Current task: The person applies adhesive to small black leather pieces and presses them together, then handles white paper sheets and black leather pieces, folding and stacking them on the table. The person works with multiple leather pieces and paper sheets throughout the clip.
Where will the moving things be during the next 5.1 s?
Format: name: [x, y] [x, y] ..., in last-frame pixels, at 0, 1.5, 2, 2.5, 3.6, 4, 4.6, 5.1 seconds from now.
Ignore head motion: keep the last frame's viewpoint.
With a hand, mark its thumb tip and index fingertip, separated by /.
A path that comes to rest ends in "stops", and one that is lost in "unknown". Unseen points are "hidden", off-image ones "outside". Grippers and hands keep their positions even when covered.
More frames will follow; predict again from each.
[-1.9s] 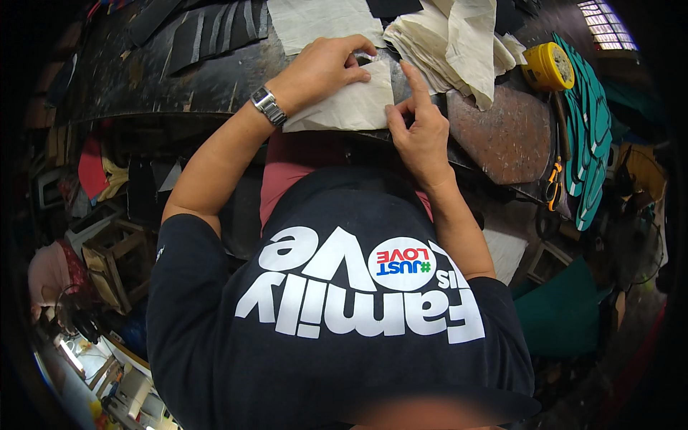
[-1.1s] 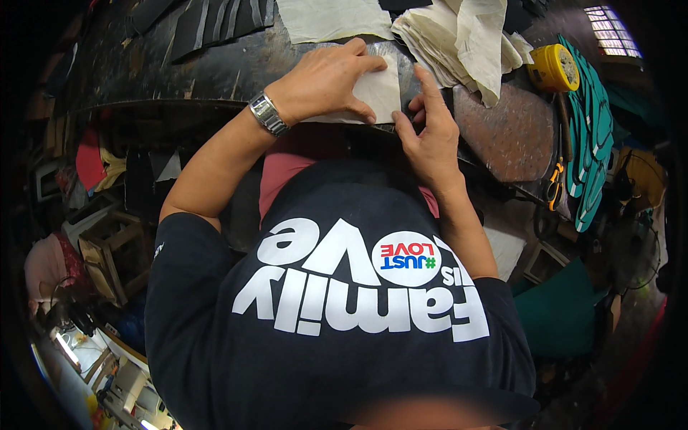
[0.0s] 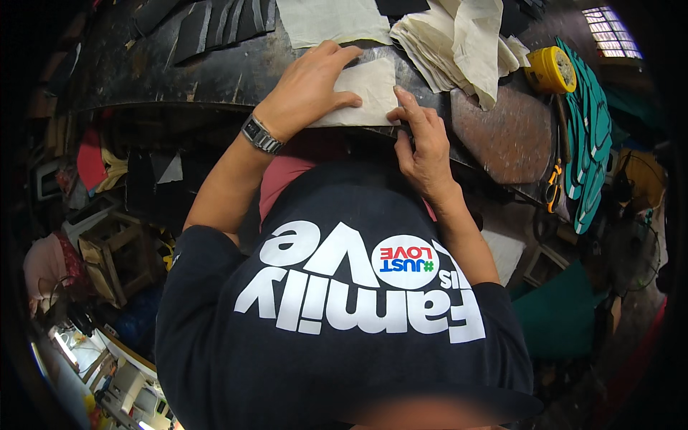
white paper sheet: [359, 91] [299, 83] stops
small black leather piece: [258, 16] [263, 14] [260, 19] [262, 37] [367, 73] [366, 98] [370, 90] [374, 100]
left hand: [358, 101]/[361, 52] [240, 34]/[224, 13] [242, 26]/[225, 9] [238, 22]/[215, 4] [352, 74]/[368, 37] [353, 75]/[371, 63] [366, 89]/[362, 51] [360, 86]/[367, 72]
right hand: [407, 133]/[397, 87] [282, 22]/outside [270, 43]/[237, 14] [268, 33]/outside [375, 79]/[405, 23] [386, 92]/[403, 32] [380, 97]/[417, 49] [371, 102]/[407, 47]

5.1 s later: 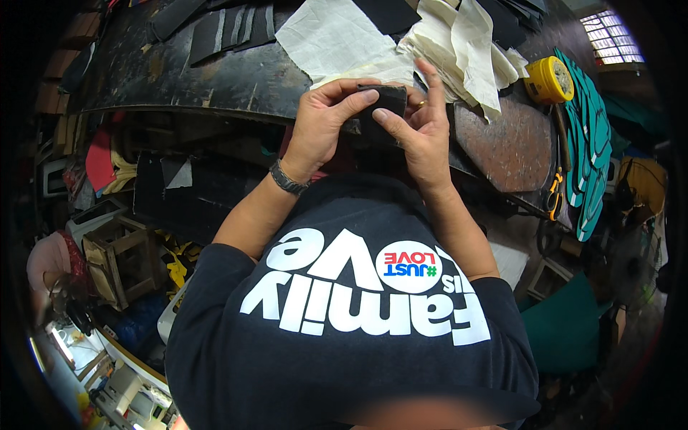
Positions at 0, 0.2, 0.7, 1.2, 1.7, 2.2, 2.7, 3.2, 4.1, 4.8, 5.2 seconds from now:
white paper sheet: [371, 73] [371, 73] [374, 93] [376, 96] [337, 97] [342, 94] [345, 98] [345, 99] [338, 86] [336, 89] [338, 83]
small black leather piece: [382, 111] [391, 116] [440, 120] [442, 124] [400, 146] [416, 125] [398, 118] [392, 119] [390, 120] stops
left hand: [369, 98]/[375, 85] [377, 108]/[381, 92] [361, 95]/[354, 66] [368, 84]/[368, 78] [355, 34]/[352, 30] [362, 51]/[356, 45] [364, 54]/[361, 45] [364, 53]/[360, 46] [361, 116]/[371, 93] [360, 117]/[365, 102] [359, 114]/[369, 104]
right hand: [379, 113]/[413, 61] [387, 114]/[411, 64] [441, 114]/[470, 72] [439, 123]/[467, 66] [401, 159]/[412, 81] [412, 132]/[424, 78] [400, 119]/[393, 68] [398, 117]/[382, 69] [399, 118]/[394, 70] [395, 123]/[377, 72] [394, 106]/[415, 56]

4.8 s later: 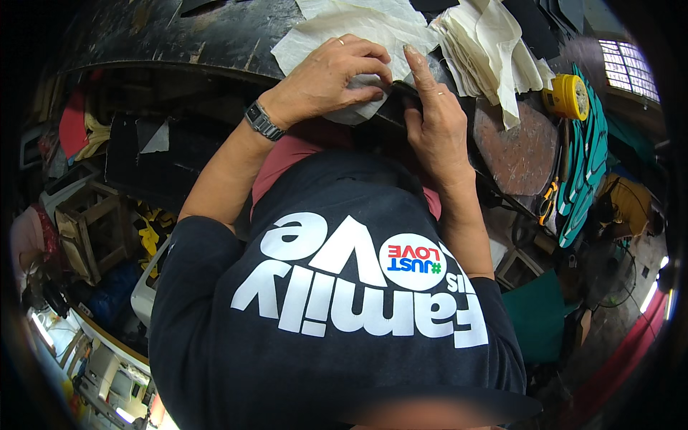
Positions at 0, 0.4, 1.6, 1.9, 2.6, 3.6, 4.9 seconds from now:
white paper sheet: [357, 59] [361, 53] [365, 52] [361, 60] [359, 63] [354, 57] [340, 36]
small black leather piece: [400, 104] [404, 104] [413, 95] [414, 94] [418, 99] [416, 91] [394, 47]
left hand: [373, 93]/[383, 78] [374, 90]/[388, 80] [388, 89]/[401, 75] [380, 97]/[403, 73] [375, 109]/[403, 73] [355, 146]/[389, 115] outside
right hand: [411, 106]/[408, 50] [416, 88]/[450, 42] [425, 62]/[452, 18] [407, 97]/[429, 50] [406, 119]/[416, 68] [396, 92]/[449, 40] [422, 66]/[467, 26]

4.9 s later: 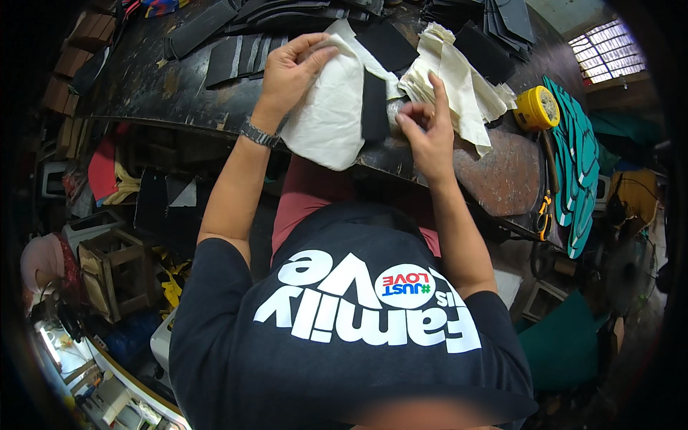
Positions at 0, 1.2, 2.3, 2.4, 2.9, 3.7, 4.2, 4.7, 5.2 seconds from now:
white paper sheet: [328, 105] [346, 71] [355, 76] stops
small black leather piece: [374, 107] [385, 47] [404, 61] stops
white paper sheet: [462, 91] [462, 91] [459, 92] [464, 90] [479, 102] [407, 135] [381, 154] [386, 119] [363, 147]
left hand: [334, 54]/[335, 41] [352, 68]/[356, 54] [421, 116]/[433, 96] [425, 120]/[436, 102] [454, 106]/[453, 89] [409, 119]/[419, 107] [374, 96]/[380, 102] [372, 123]/[376, 108] [388, 195]/[396, 188]
right hand: [397, 119]/[428, 75] [394, 39]/outside [470, 137]/[479, 98] [473, 132]/[487, 101] [509, 121]/[535, 115] [454, 132]/[495, 79] [421, 139]/[430, 99] [412, 134]/[412, 118] [423, 152]/[414, 130]

